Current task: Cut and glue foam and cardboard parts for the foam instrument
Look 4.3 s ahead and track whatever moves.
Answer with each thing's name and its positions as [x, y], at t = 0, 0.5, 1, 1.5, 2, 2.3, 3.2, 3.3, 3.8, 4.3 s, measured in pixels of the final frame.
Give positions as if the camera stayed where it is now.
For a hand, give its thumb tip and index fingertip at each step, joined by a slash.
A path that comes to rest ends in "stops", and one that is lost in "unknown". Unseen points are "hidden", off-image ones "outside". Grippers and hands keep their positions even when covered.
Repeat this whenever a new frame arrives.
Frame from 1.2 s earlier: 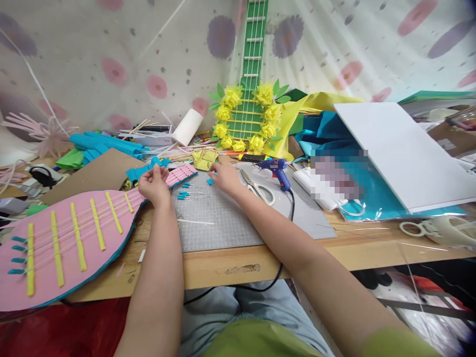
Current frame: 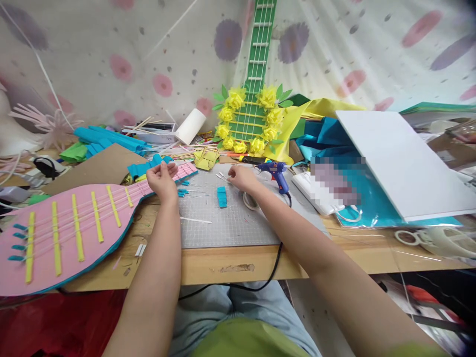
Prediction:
narrow blue paper strip: [222, 196] [222, 196] [222, 196] [216, 196] [221, 184] [220, 188] [214, 175] [224, 175] [221, 173] [200, 168]
left hand: [162, 160]/[162, 166] [194, 165]/[191, 168] [202, 174]/[200, 167] [198, 166]/[199, 178] [223, 182]/[217, 171] [225, 183]/[213, 169] [191, 168]/[182, 166] [189, 167]/[185, 166] [229, 175]/[224, 170] [199, 164]/[193, 168]
right hand: [230, 179]/[229, 176] [233, 178]/[228, 174] [236, 179]/[232, 178] [223, 187]/[219, 188] [226, 188]/[229, 192] [225, 198]/[228, 193] [231, 179]/[235, 178] [239, 168]/[242, 169] [228, 184]/[219, 177] [235, 179]/[231, 177]

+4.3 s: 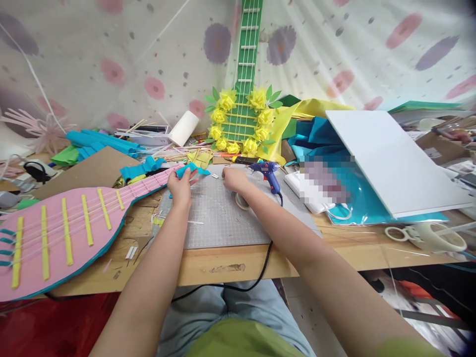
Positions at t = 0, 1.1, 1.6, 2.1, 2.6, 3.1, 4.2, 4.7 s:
narrow blue paper strip: [192, 170] [203, 177] [203, 177] [208, 173] [216, 174] [221, 172] [217, 173] [215, 174]
short white stick: [214, 176] hidden [224, 179] [209, 173] hidden hidden hidden hidden
left hand: [190, 166]/[184, 170] [206, 173]/[203, 175] [202, 172]/[201, 172] [198, 165]/[204, 168] [210, 172]/[204, 171] [215, 174]/[202, 174] stops
right hand: [227, 180]/[223, 178] [224, 184]/[224, 183] [223, 178]/[225, 178] [214, 187]/[216, 188] [212, 188]/[215, 189] [219, 175]/[222, 180] [215, 184]/[218, 185] [215, 184]/[219, 185]

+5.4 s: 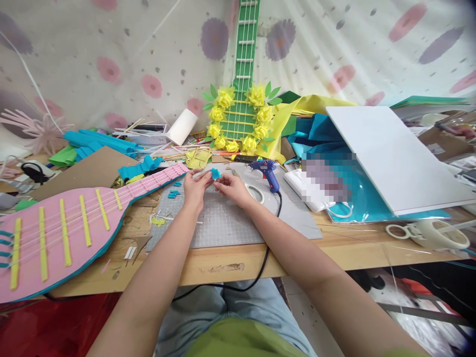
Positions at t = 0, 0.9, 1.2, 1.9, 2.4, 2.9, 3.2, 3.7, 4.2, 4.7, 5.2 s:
narrow blue paper strip: [215, 175] [222, 173] [221, 173] [221, 172] [221, 172] [211, 173] [209, 172] [208, 173] [203, 176] [205, 190] [205, 193]
short white stick: hidden hidden hidden hidden hidden [217, 179] [217, 176] [219, 172] [219, 170] [222, 169] [224, 169]
left hand: [211, 172]/[199, 171] [221, 177]/[209, 176] [219, 178]/[209, 176] [222, 179]/[209, 171] [222, 179]/[207, 166] [212, 172]/[200, 171] [205, 169]/[198, 171] [204, 173]/[200, 172] [204, 172]/[201, 175] [188, 169]/[186, 173] [209, 192]/[201, 181]
right hand: [213, 184]/[217, 185] [224, 174]/[227, 177] [223, 175]/[226, 178] [224, 174]/[226, 175] [218, 180]/[217, 177] [217, 177]/[220, 183] [220, 176]/[222, 181] [223, 174]/[224, 179] [223, 174]/[224, 179] [225, 172]/[225, 177] [226, 173]/[227, 176]

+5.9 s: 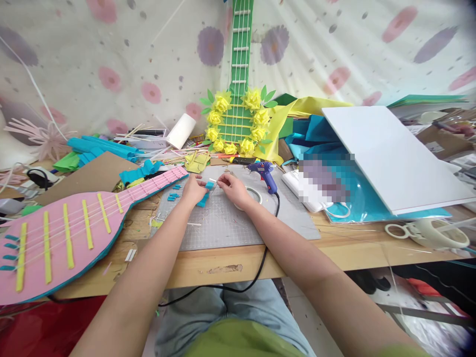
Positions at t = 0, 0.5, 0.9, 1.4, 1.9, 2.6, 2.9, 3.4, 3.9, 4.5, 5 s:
narrow blue paper strip: [206, 193] [208, 195] [206, 195] [207, 199] [206, 200] [207, 200] [206, 199] [208, 202] [214, 189] [208, 185] [181, 171]
left hand: [211, 191]/[203, 178] [212, 188]/[205, 177] [208, 187]/[200, 176] [205, 181]/[199, 176] [209, 180]/[203, 180] [212, 186]/[200, 178] [210, 185]/[201, 177] [207, 186]/[203, 176] [218, 191]/[212, 169] [210, 184]/[201, 172] [181, 168]/[176, 160]

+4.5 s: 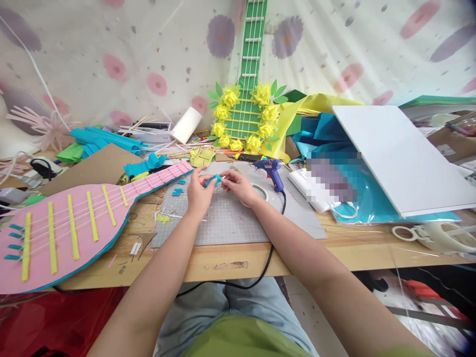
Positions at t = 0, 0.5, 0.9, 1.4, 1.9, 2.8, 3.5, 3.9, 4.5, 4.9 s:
narrow blue paper strip: [213, 180] [186, 166] [174, 165] stops
wide folded blue paper: [145, 165] [145, 165] [145, 161] [158, 121] [231, 183] [224, 171] [208, 173] [209, 174] [207, 173] [213, 173]
white-handled scissors: [258, 191] [258, 191] [258, 191] [258, 191] [258, 191] [258, 191] [245, 189] [248, 186] [248, 193] [247, 192]
short white stick: hidden [224, 174] [223, 175] [229, 168] [239, 162] [245, 166] [224, 180] stops
left hand: [216, 180]/[207, 167] [186, 163]/[181, 154] [165, 162]/[153, 154] [146, 122]/[137, 112] [218, 169]/[218, 174] [218, 174]/[212, 169] [209, 170]/[202, 164] [210, 171]/[203, 162] [206, 169]/[200, 160] [214, 174]/[207, 160]
right hand: [221, 180]/[219, 178] [224, 178]/[222, 177] [223, 179]/[221, 179] [229, 172]/[228, 173] [234, 162]/[237, 171] [238, 168]/[241, 170] [242, 191]/[246, 185] [247, 192]/[253, 190] [254, 195]/[242, 202] [251, 192]/[239, 200]

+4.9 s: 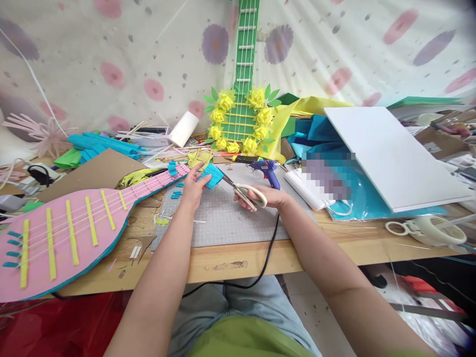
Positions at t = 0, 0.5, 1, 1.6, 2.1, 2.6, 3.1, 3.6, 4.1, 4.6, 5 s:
wide folded blue paper: [211, 176] [210, 176] [213, 179] [213, 182] [215, 184] [212, 183] [211, 186] [178, 152] [176, 149] [168, 155] [168, 155]
white-handled scissors: [242, 190] [245, 190] [243, 192] [243, 191] [239, 191] [243, 188] [246, 182] [245, 179] [257, 183] stops
short white stick: [222, 181] [222, 181] [222, 181] [222, 181] [222, 181] [222, 181] [222, 181] [222, 181] [222, 181] [230, 172] [228, 170]
cut blue paper piece: hidden hidden hidden hidden hidden [210, 168] [220, 176] [179, 127] [191, 152] [203, 176] [218, 181]
left hand: [212, 176]/[205, 163] [211, 177]/[205, 160] [213, 182]/[213, 165] [214, 183]/[214, 166] [217, 185]/[215, 168] [212, 182]/[207, 163] [211, 185]/[209, 176] [179, 136]/[170, 126] [179, 145]/[151, 140] [206, 174]/[198, 165] [221, 180]/[213, 166]
right hand: [249, 193]/[238, 201] [250, 194]/[239, 202] [252, 195]/[240, 203] [248, 197]/[240, 203] [243, 197]/[238, 203] [243, 196]/[242, 199] [246, 188]/[250, 183] [243, 184]/[245, 182] [228, 188]/[224, 185] [228, 185]/[228, 186] [230, 178]/[231, 178]

